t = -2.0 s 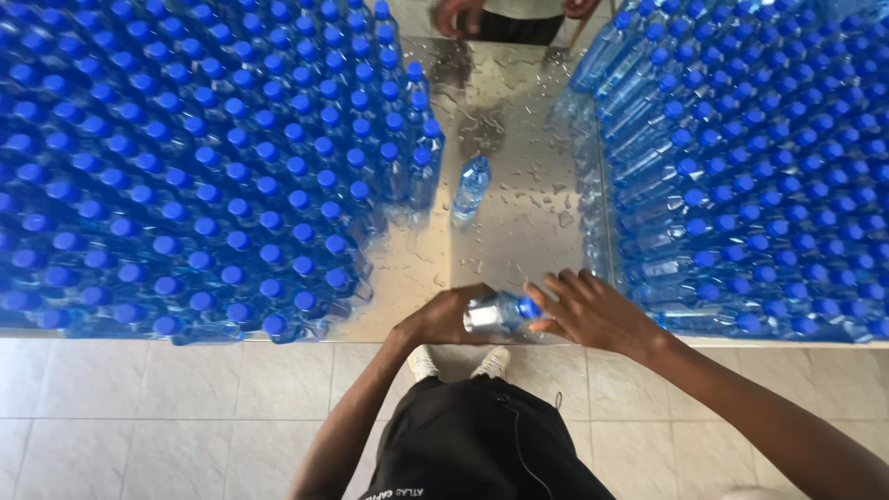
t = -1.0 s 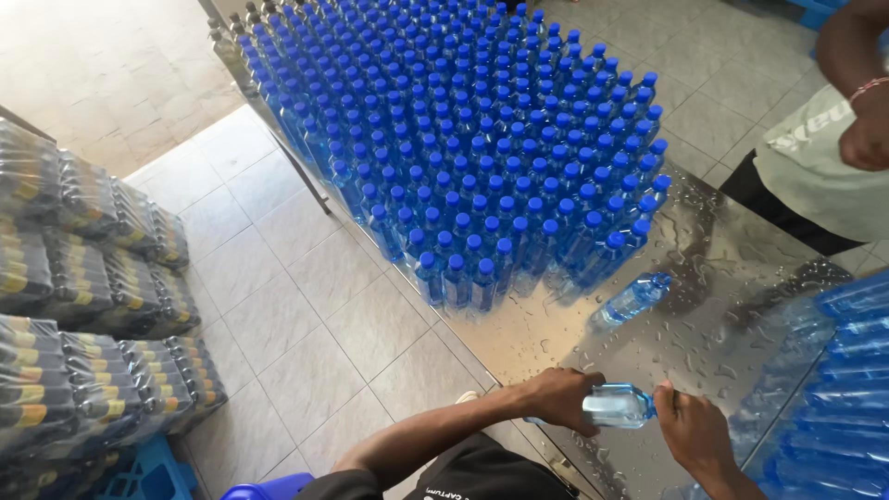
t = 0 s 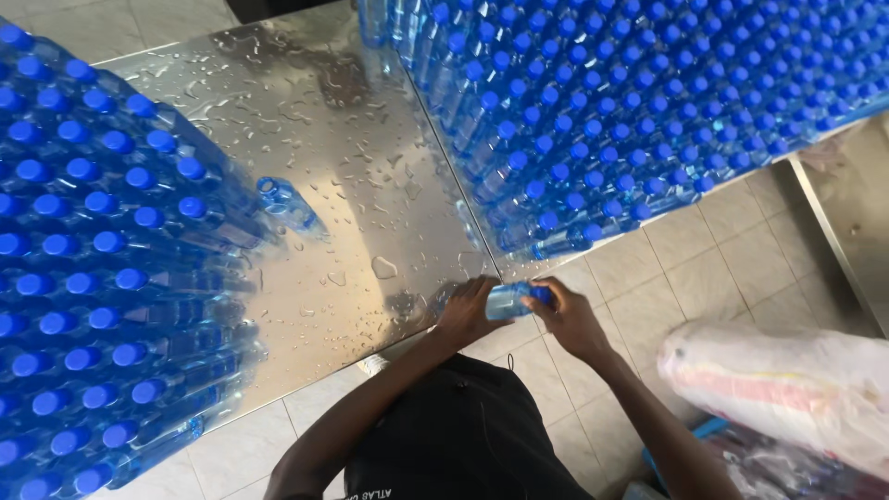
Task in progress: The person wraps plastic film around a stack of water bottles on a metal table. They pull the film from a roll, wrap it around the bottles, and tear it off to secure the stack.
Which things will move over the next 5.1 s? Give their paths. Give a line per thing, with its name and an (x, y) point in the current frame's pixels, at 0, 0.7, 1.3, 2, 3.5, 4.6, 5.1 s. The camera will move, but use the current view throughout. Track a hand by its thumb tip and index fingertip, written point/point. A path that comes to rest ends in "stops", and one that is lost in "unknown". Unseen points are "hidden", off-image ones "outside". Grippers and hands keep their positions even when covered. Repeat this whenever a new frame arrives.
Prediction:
blue-capped water bottle: hidden hidden (201, 374) (349, 286) (340, 342) (390, 314) (403, 200)
left hand: (513, 323)/(501, 284) (298, 375)/(284, 365) (245, 411)/(209, 408) (358, 307)/(336, 287) (352, 375)/(347, 315) (404, 337)/(393, 297) (425, 231)/(383, 187)
right hand: (527, 304)/(530, 287) (424, 297)/(424, 272) (204, 396)/(203, 350) (369, 272)/(362, 246) (364, 310)/(387, 311) (434, 275)/(449, 288) (408, 187)/(407, 167)

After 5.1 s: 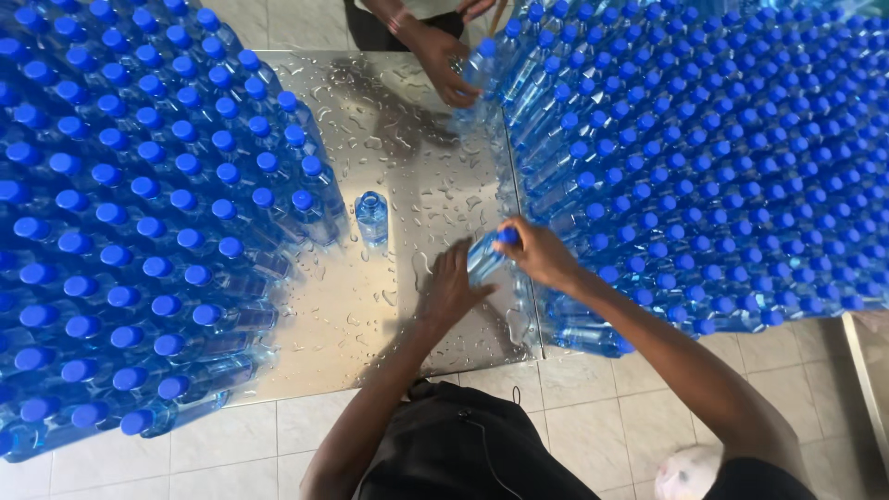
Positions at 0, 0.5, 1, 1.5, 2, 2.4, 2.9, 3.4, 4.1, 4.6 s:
blue-capped water bottle: (486, 257) (504, 129) hidden hidden hidden hidden hidden hidden hidden hidden
blue-capped water bottle: (315, 219) (315, 219) (315, 219) (331, 266) (387, 331) (382, 324) (398, 335) (378, 365) (374, 411) (416, 334)
left hand: (496, 290)/(470, 239) (398, 363)/(383, 337) (336, 376)/(322, 356) (329, 333)/(294, 294) (394, 349)/(381, 314) (386, 340)/(377, 311) (407, 354)/(399, 307) (392, 392)/(402, 335) (361, 442)/(392, 432) (419, 338)/(440, 318)
right hand: (496, 247)/(499, 229) (506, 108)/(515, 98) (404, 200)/(406, 194) (307, 281)/(339, 244) (397, 313)/(423, 275) (407, 304)/(402, 289) (414, 316)/(421, 294) (404, 367)/(415, 328) (412, 439)/(425, 381) (460, 333)/(475, 347)

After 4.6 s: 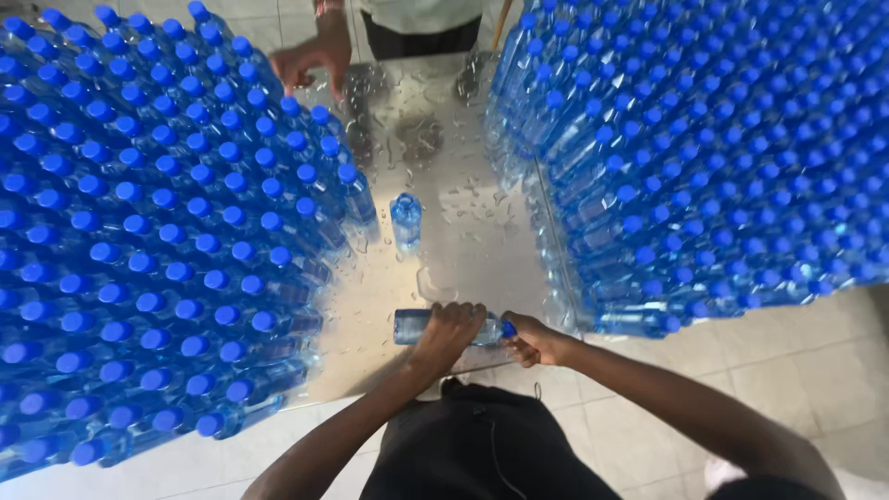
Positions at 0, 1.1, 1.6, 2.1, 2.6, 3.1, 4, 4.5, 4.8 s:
blue-capped water bottle: hidden (306, 230) (321, 243) (363, 280) (405, 314) (405, 319) (405, 320) (405, 350) (409, 329)
left hand: (456, 332)/(476, 310) (364, 373)/(348, 353) (356, 386)/(338, 357) (396, 288)/(359, 258) (420, 334)/(402, 313) (411, 339)/(400, 316) (420, 350)/(406, 307) (416, 373)/(420, 329) (426, 350)/(420, 313)
right hand: (496, 324)/(512, 337) (378, 268)/(372, 251) (312, 261)/(333, 229) (379, 297)/(370, 264) (425, 303)/(421, 283) (439, 308)/(430, 290) (432, 306)/(425, 294) (436, 360)/(443, 323) (449, 293)/(469, 307)

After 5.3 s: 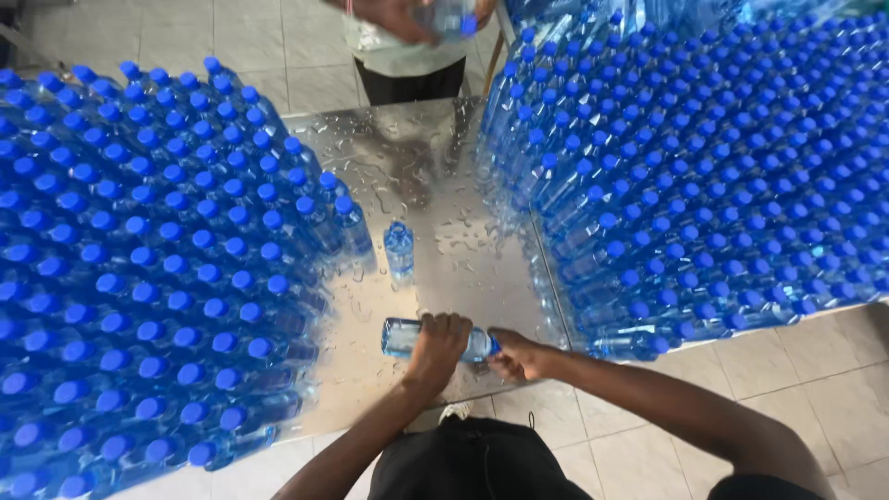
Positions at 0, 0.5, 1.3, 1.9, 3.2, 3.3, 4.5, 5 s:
blue-capped water bottle: (439, 340) (483, 346) (435, 399) (412, 397) (440, 387) (433, 338) (550, 228) hidden
left hand: (445, 343)/(458, 327) (508, 359)/(504, 324) (427, 417)/(470, 400) (412, 418)/(452, 394) (462, 408)/(470, 372) (438, 341)/(451, 319) (407, 387)/(397, 364) (373, 409)/(365, 389)
right hand: (482, 335)/(499, 355) (503, 305)/(512, 299) (474, 354)/(442, 352) (454, 364)/(436, 342) (479, 344)/(464, 337) (483, 321)/(486, 335) (546, 228)/(558, 212) (330, 239)/(366, 203)

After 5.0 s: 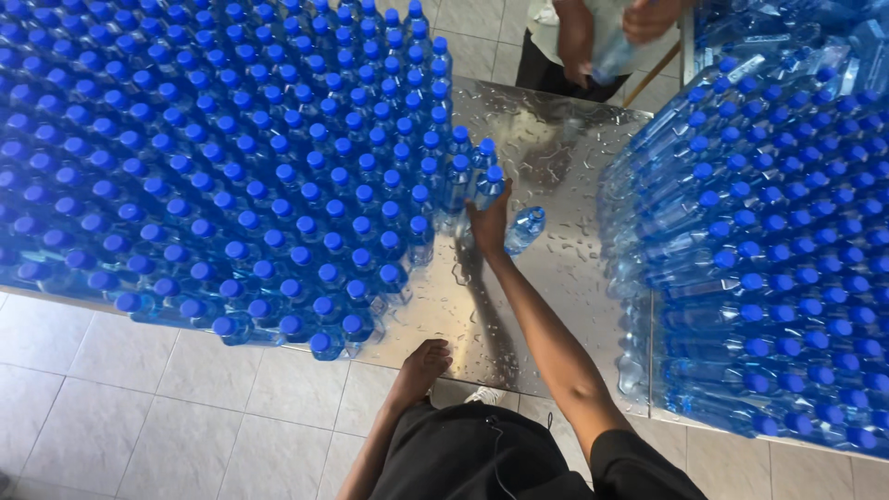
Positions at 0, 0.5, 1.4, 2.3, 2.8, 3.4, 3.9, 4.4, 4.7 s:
blue-capped water bottle: (486, 193) (478, 305) (515, 324) (519, 342) (526, 363) (556, 353) (658, 315) hidden hidden
left hand: (452, 362)/(448, 342) (489, 329)/(451, 278) (508, 347)/(491, 330) (512, 370)/(519, 334) (522, 387)/(537, 354) (551, 373)/(562, 343) (623, 338)/(626, 286) (456, 363)/(445, 332) (447, 352)/(432, 323)
right hand: (469, 196)/(513, 175) (473, 325)/(519, 282) (551, 309)/(539, 300) (558, 320)/(571, 354) (571, 348)/(579, 371) (602, 347)/(605, 352) (668, 297)/(687, 297) (476, 290)/(482, 259) (414, 262)/(430, 232)

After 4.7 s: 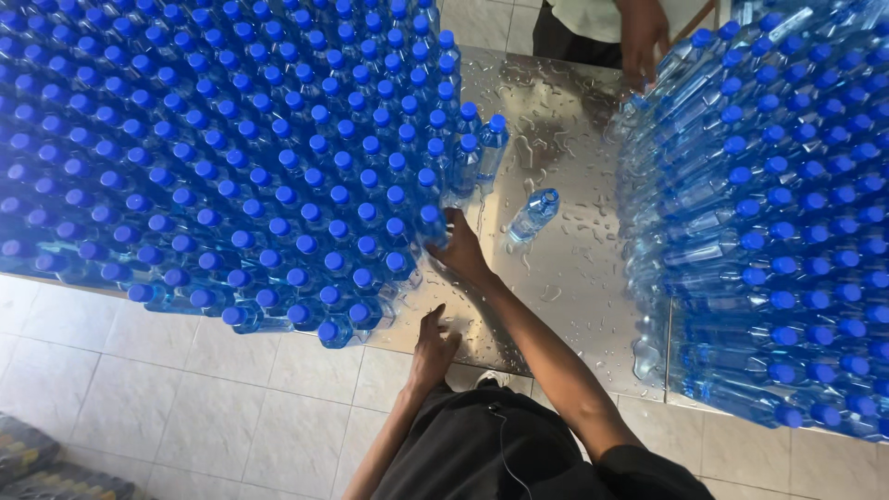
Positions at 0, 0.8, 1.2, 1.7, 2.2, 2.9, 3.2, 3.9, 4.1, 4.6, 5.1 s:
blue-capped water bottle: (433, 229) (519, 297) (522, 301) (535, 298) (535, 306) (547, 366) (561, 337) (703, 305) hidden hidden hidden
blue-capped water bottle: hidden hidden hidden hidden hidden hidden hidden hidden hidden (404, 270) (483, 306)
left hand: (457, 335)/(442, 305) (515, 321)/(510, 292) (518, 321)/(509, 297) (544, 339)/(534, 283) (540, 332)/(540, 284) (541, 401)/(569, 377) (565, 345)/(582, 330) (610, 336)/(612, 289) (515, 343)/(510, 307) (439, 344)/(413, 319) (500, 331)/(487, 281)
right hand: (424, 244)/(440, 213) (562, 272)/(552, 271) (554, 277)/(547, 272) (550, 293)/(546, 270) (566, 284)/(594, 300) (599, 379)/(614, 362) (602, 349)/(616, 370) (710, 306)/(725, 305) (702, 306)/(725, 293) (395, 288)/(411, 255) (499, 328)/(502, 297)

